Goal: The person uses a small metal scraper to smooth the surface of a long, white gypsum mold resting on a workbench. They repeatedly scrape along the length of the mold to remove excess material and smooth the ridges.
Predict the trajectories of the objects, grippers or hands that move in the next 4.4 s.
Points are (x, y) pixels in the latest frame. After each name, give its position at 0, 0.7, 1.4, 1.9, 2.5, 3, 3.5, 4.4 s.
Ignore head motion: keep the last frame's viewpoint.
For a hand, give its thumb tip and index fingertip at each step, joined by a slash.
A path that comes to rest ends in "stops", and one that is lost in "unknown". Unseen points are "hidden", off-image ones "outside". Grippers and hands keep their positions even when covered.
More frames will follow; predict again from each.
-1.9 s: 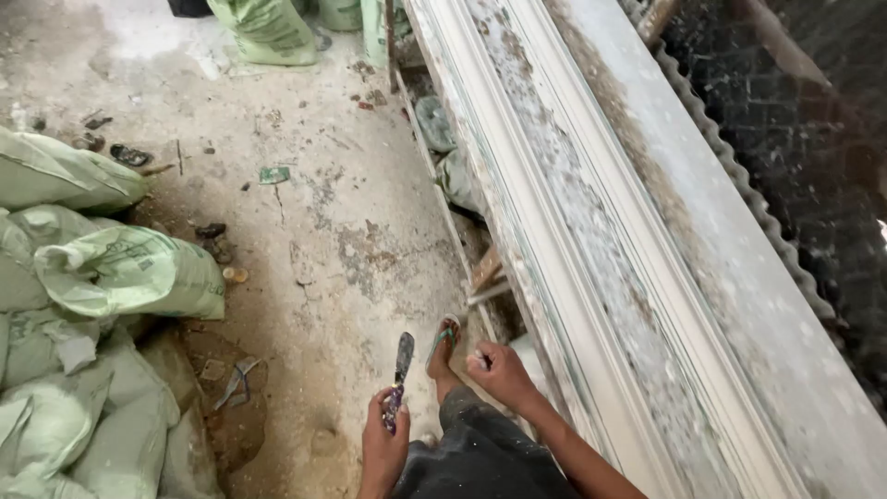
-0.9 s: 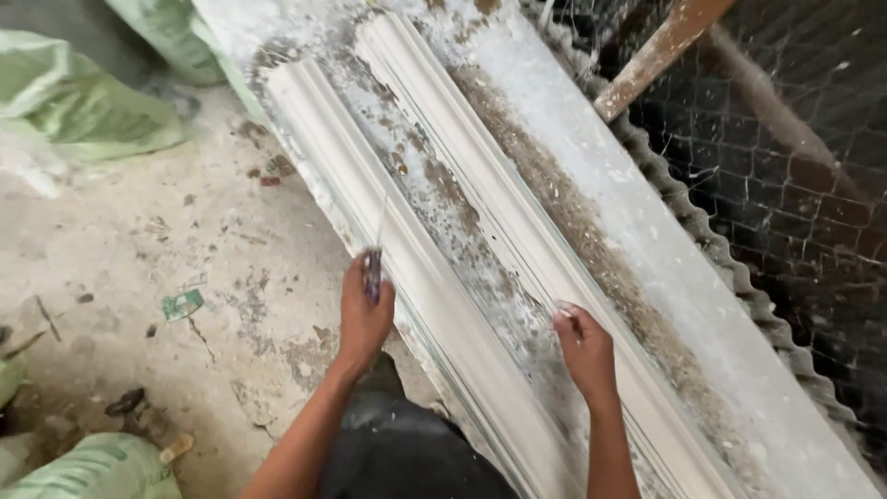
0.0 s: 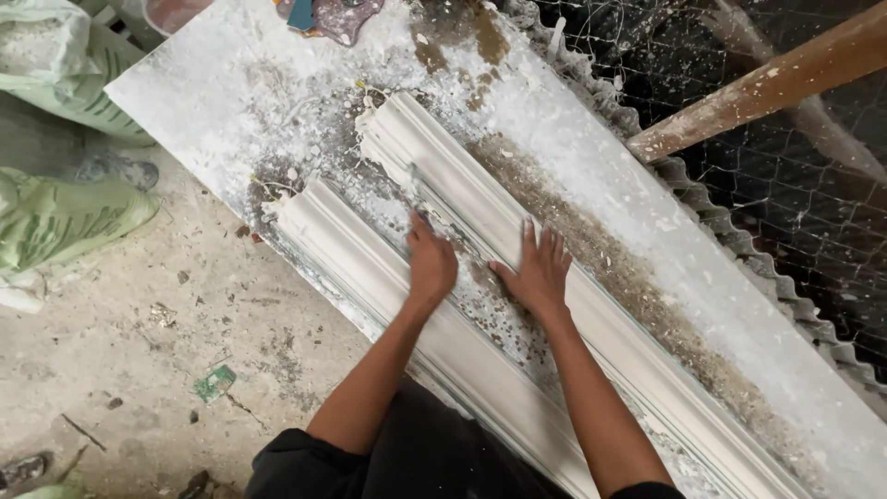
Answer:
small metal scraper with purple handle: (417, 205) (421, 204) (403, 194) (420, 206) (372, 163) (356, 172) (294, 102) (339, 164)
left hand: (443, 239)/(413, 216) (442, 239)/(414, 212) (424, 215)/(395, 191) (443, 244)/(413, 213) (398, 190)/(373, 167) (348, 186)/(349, 177) (280, 119)/(290, 120) (316, 167)/(332, 163)
right hand: (490, 264)/(532, 219) (494, 267)/(545, 226) (495, 269)/(548, 230) (499, 271)/(551, 230) (531, 348)/(559, 336) (525, 360)/(549, 355) (473, 307)/(488, 328) (385, 218)/(408, 208)

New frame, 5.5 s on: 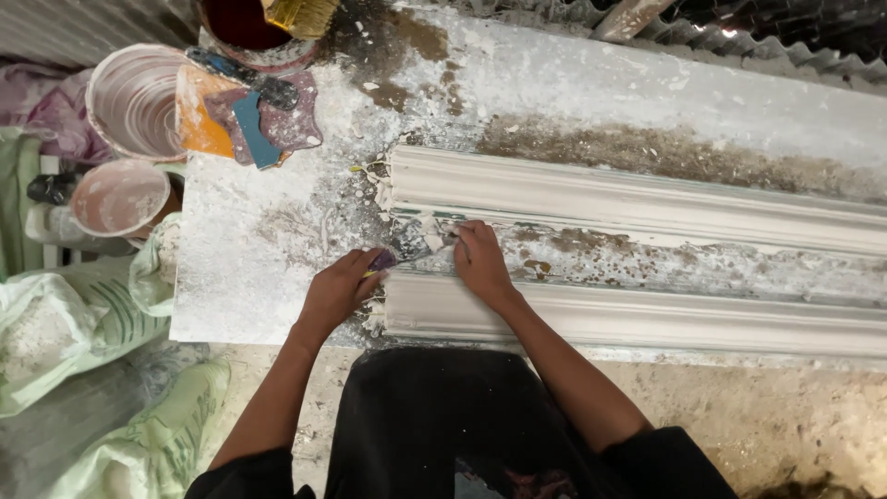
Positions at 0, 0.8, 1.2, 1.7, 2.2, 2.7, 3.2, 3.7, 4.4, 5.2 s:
small metal scraper with purple handle: (398, 254) (149, 264) (191, 271) (346, 238) (421, 232) (400, 227) (504, 237) (496, 232) (448, 229) (573, 243)
left hand: (382, 276)/(379, 248) (142, 276)/(140, 267) (187, 273)/(195, 267) (341, 264)/(331, 253) (404, 257)/(415, 245) (372, 255)/(389, 244) (479, 256)/(495, 250) (469, 253)/(482, 250) (426, 252)/(440, 241) (547, 269)/(558, 259)
right hand: (457, 244)/(456, 233) (441, 240)/(438, 240) (447, 238)/(444, 235) (494, 254)/(515, 266) (551, 269)/(601, 261) (540, 273)/(589, 260) (538, 275)/(587, 258) (539, 274)/(589, 256) (541, 273)/(592, 259) (686, 287)/(715, 273)

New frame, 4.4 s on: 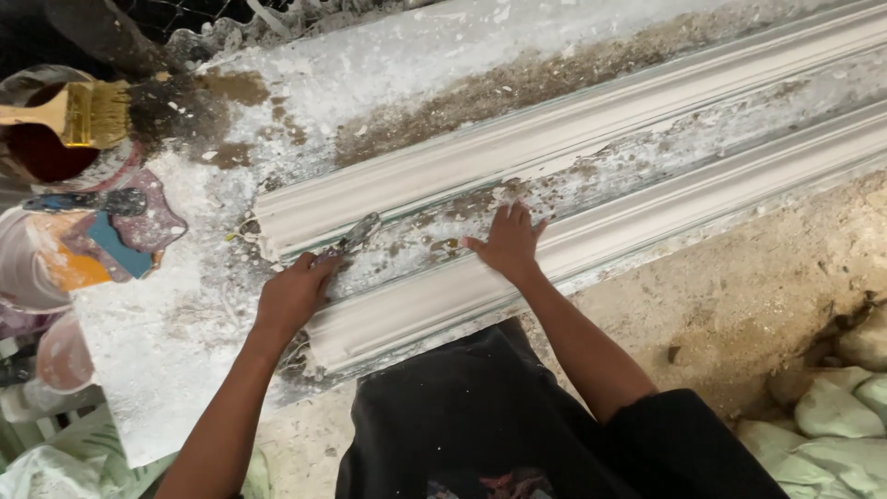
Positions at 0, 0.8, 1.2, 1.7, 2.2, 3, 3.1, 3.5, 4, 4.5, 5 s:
small metal scraper with purple handle: (344, 244) (475, 200) (536, 170) (494, 202) (571, 170) (558, 171) (606, 153) (647, 150) (624, 149) (661, 148) (688, 125)
left hand: (332, 275)/(342, 259) (459, 235)/(468, 221) (521, 199)/(531, 187) (477, 227)/(491, 210) (557, 192)/(562, 184) (540, 203)/(548, 186) (591, 182)/(597, 166) (629, 179)/(640, 164) (609, 180)/(619, 169) (649, 174)/(658, 163) (674, 153)/(680, 139)
right hand: (462, 241)/(507, 204) (611, 188)/(635, 161) (618, 176)/(636, 161) (624, 176)/(638, 164) (627, 175)/(641, 170) (630, 178)/(642, 168) (635, 185)/(645, 180) (708, 166)/(697, 159) (730, 139)/(742, 124) (733, 138)/(741, 126) (738, 138)/(743, 128)

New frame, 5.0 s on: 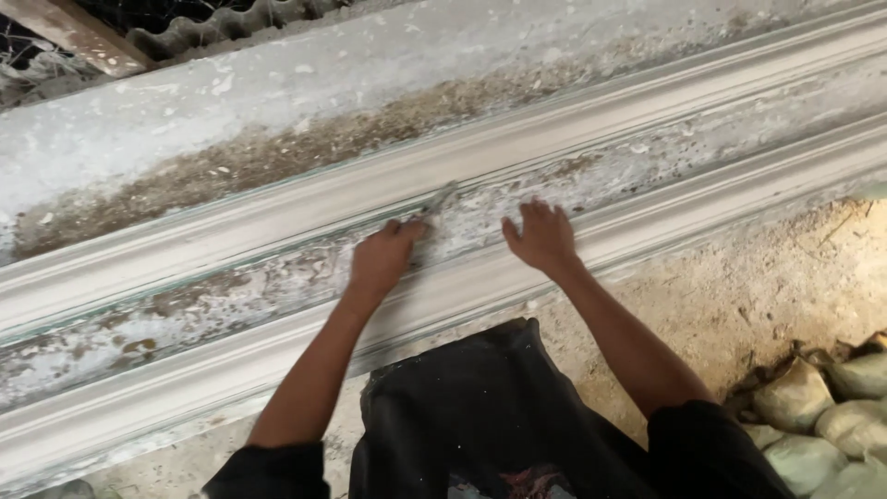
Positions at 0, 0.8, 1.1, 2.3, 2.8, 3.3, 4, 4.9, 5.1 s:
small metal scraper with purple handle: (428, 211) (445, 224) (571, 181) (649, 180) (674, 167) (647, 174) (798, 141) (863, 130) (827, 148)
left hand: (409, 241)/(419, 226) (438, 252)/(441, 242) (550, 210)/(565, 195) (636, 205)/(642, 196) (663, 189)/(665, 183) (630, 198)/(637, 188) (782, 166)/(788, 155) (850, 155)/(853, 146) (817, 167)/(818, 159)
right hand: (508, 221)/(528, 206) (627, 181)/(638, 187) (636, 185)/(644, 190) (741, 165)/(752, 142) (732, 163)/(758, 138) (737, 165)/(753, 143) (808, 167)/(811, 147) (862, 150)/outside (863, 152)/(886, 133)

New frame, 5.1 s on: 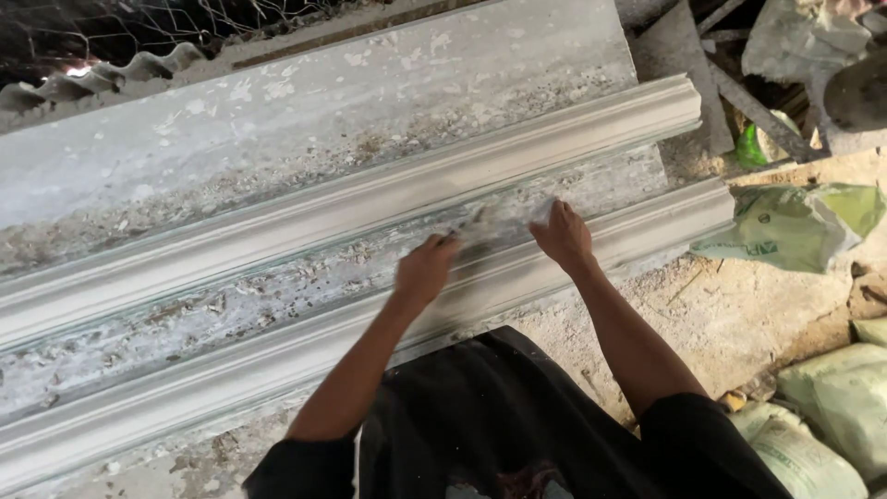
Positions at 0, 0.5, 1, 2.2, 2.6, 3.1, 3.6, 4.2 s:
small metal scraper with purple handle: (460, 231) (362, 247) (539, 189) (711, 108) (653, 56) (632, 72) (612, 88) (522, 262)
left hand: (449, 253)/(457, 243) (352, 272)/(357, 265) (529, 209)/(533, 202) (697, 127)/(698, 111) (627, 69)/(647, 54) (592, 65)/(595, 65) (611, 87)/(588, 107) (527, 280)/(506, 267)
right hand: (531, 226)/(555, 205) (529, 221)/(553, 206) (546, 225)/(563, 205) (642, 199)/(666, 183) (639, 206)/(674, 178) (642, 205)/(672, 181) (636, 207)/(665, 185) (571, 229)/(579, 220)

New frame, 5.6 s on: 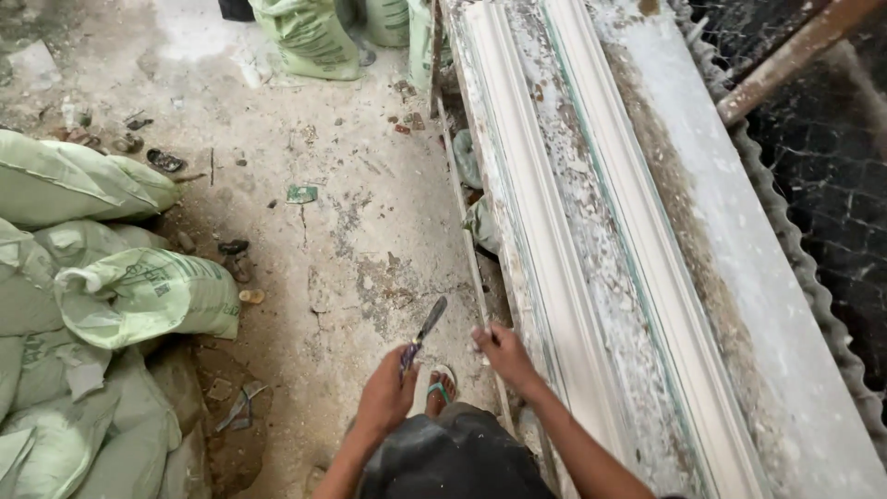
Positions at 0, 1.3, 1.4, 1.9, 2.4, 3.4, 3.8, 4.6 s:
small metal scraper with purple handle: (420, 337) (434, 30) (446, 28) outside outside outside outside outside
left hand: (413, 364)/(406, 345) (430, 44)/(426, 46) (442, 38)/(438, 39) outside outside outside outside outside
right hand: (476, 330)/(476, 343) (474, 64)/(472, 69) (483, 42)/(482, 52) outside/(530, 13) outside outside outside outside

